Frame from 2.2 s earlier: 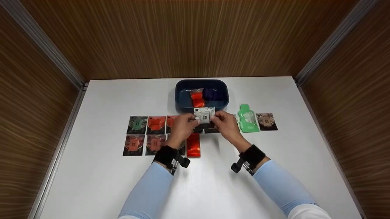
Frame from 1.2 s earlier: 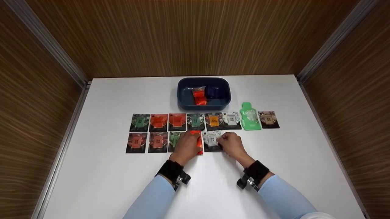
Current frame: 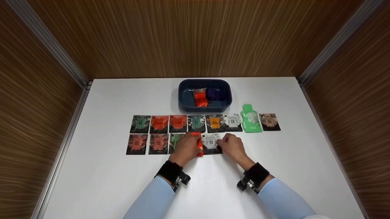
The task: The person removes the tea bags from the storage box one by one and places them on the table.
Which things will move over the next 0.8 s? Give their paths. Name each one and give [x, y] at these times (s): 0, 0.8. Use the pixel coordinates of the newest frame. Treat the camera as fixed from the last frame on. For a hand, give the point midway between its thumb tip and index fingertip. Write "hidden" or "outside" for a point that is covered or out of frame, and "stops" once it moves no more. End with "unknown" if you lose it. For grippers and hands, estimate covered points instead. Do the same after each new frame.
left hand: [204, 145] [199, 104]
right hand: [223, 141] [216, 103]

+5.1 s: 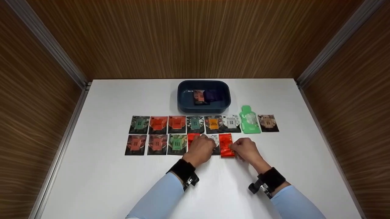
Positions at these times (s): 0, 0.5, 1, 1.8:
left hand: [215, 148] [215, 147] [211, 127] [198, 101]
right hand: [235, 147] [235, 145] [233, 128] [219, 99]

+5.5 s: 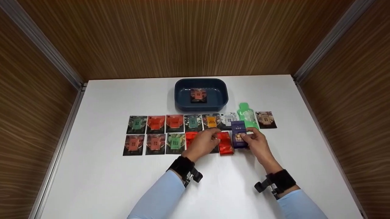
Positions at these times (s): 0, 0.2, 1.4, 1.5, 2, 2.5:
left hand: [223, 134] [223, 136] [219, 134] [216, 132] [198, 108] [198, 102]
right hand: [245, 131] [248, 135] [248, 136] [248, 133] [227, 108] [208, 96]

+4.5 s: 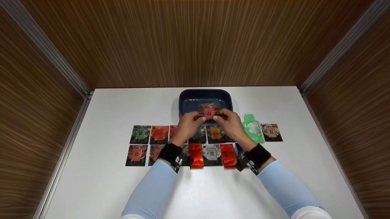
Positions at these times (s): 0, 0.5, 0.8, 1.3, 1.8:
pink and black tea bag: [209, 113] [236, 130] [263, 144] [261, 153] [259, 153]
left hand: [207, 118] [214, 139] [208, 142] [204, 144] [181, 147]
right hand: [218, 115] [245, 131] [270, 145] [270, 155] [273, 154]

